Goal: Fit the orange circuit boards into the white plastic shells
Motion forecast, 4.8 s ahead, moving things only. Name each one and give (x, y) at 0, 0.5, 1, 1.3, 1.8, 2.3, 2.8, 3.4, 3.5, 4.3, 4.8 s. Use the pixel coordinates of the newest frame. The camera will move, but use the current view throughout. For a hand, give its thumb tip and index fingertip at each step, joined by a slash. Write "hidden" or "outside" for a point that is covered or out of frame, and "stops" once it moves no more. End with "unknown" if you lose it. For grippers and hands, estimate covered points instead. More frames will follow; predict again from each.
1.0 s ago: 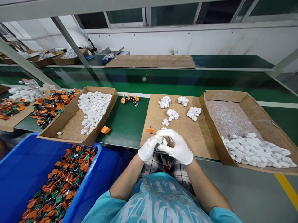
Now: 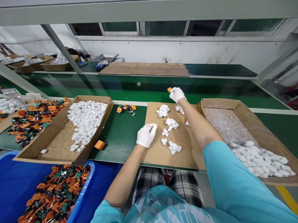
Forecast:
orange circuit board with white shell: (170, 90) (170, 98) stops
white plastic shell: hidden hidden hidden hidden hidden hidden hidden (193, 153) (196, 152) (191, 143) (192, 141)
left hand: (155, 126)/(156, 126) (157, 128)/(157, 127) (158, 129)/(159, 128) (158, 129)/(159, 128) (158, 129)/(158, 127) (158, 129)/(158, 128) (159, 129)/(159, 128) (179, 154)/(180, 146) (180, 153)/(180, 146) (180, 140)/(181, 143) (149, 115)/(148, 110)
right hand: (172, 97)/(169, 94) (183, 97)/(182, 94) unknown

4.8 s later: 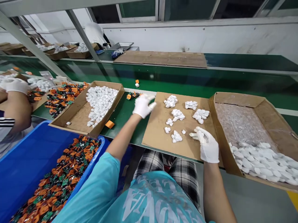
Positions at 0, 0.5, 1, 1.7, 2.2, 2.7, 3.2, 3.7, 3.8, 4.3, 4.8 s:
orange circuit board: hidden (137, 96) (164, 120) (157, 119) (155, 124) (161, 137) (166, 137) (162, 137) (163, 140) (163, 143) (164, 141)
white plastic shell: (196, 133) (193, 136) (194, 136) (198, 135) (193, 139) (178, 138) (173, 138) (172, 140) (174, 139) (168, 140) (169, 139)
left hand: (156, 103)/(155, 98) (140, 96)/(139, 95) (164, 122)/(165, 116) (154, 121)/(152, 118) (153, 121)/(151, 119) (156, 129)/(158, 125) (158, 130)/(162, 127) (159, 133)/(161, 128) (161, 136)/(162, 130) (165, 140)/(163, 132) (165, 143)/(161, 133)
right hand: (198, 131)/(196, 127) (194, 131)/(191, 128) (195, 133)/(193, 128) (193, 134)/(197, 129) (192, 133)/(191, 131) (179, 136)/(176, 132) (171, 137)/(168, 133) (170, 144)/(167, 139) (170, 140)/(167, 136) (165, 139)/(162, 136) (168, 140)/(165, 137)

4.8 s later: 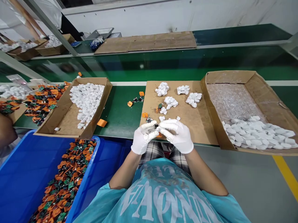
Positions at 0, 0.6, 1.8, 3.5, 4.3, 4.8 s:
orange circuit board: (158, 131) (157, 127) (157, 142) (154, 123) (158, 123) (149, 131)
white plastic shell: (163, 128) (159, 129) (162, 130) (158, 131) (160, 134) (159, 131)
left hand: (159, 132)/(155, 123) (161, 130)/(159, 119) (155, 131)/(164, 131) (152, 120)/(155, 137) (153, 127)/(156, 141) (163, 130)/(162, 122)
right hand: (162, 129)/(159, 127) (160, 129)/(162, 126) (164, 137)/(159, 117) (155, 137)/(152, 126) (155, 138)/(152, 128) (161, 132)/(160, 125)

